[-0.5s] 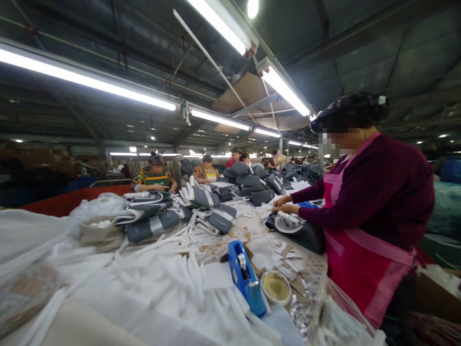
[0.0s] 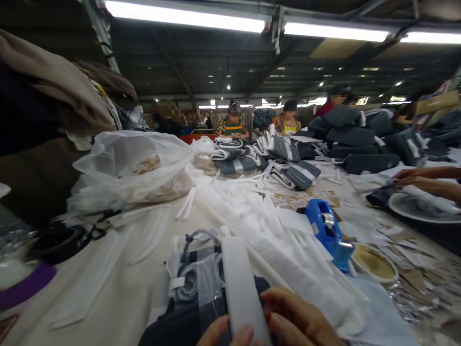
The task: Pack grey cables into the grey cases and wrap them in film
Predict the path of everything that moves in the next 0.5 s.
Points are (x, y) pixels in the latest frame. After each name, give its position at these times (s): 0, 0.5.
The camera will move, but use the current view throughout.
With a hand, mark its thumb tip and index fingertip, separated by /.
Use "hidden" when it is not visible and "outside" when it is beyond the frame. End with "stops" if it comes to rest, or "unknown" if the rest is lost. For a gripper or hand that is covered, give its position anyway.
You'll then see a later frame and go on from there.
white foam strip: (243, 288) (287, 298)
right hand: (270, 311)/(260, 305) (292, 304)/(282, 293)

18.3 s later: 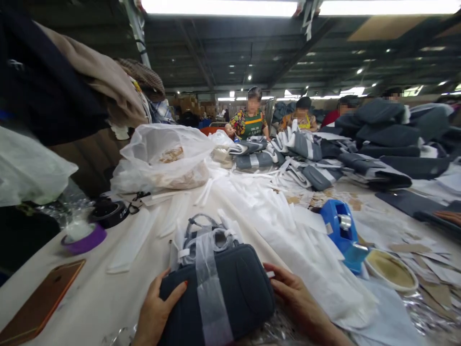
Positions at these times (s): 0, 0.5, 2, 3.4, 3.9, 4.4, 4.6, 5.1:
grey case with film band: (215, 286) (213, 271) (191, 249) (183, 245) (180, 249) (177, 253) (175, 254) (171, 262)
white foam strip: (131, 240) (131, 240) (131, 240) (79, 297) (152, 272) (173, 261) (174, 264) (172, 278)
right hand: (270, 279)/(260, 268) (253, 268)/(260, 276) (165, 247)/(164, 254) (162, 254)/(169, 263) unknown

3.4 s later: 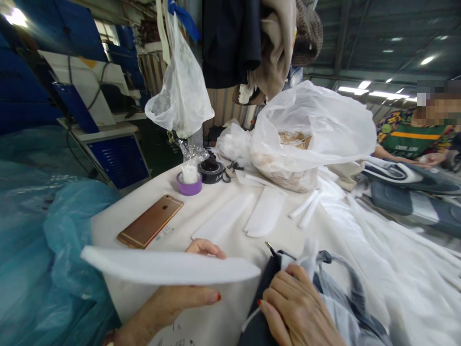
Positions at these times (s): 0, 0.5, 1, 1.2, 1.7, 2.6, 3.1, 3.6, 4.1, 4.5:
grey case with film band: (310, 317) (302, 320) (295, 323) (292, 324) (277, 326) (275, 337) (276, 316) (278, 312) (279, 324) (294, 344)
white foam strip: (173, 266) (237, 293) (258, 291) (258, 297) (248, 314) (233, 324) (245, 302) (255, 296) (252, 296) (257, 286)
left hand: (217, 289)/(216, 256) (241, 299)/(254, 281) (261, 290)/(264, 256) (266, 280)/(269, 250) (267, 279)/(274, 254) (246, 293)/(266, 284) outside outside (236, 337)/outside (259, 319)/(248, 321)

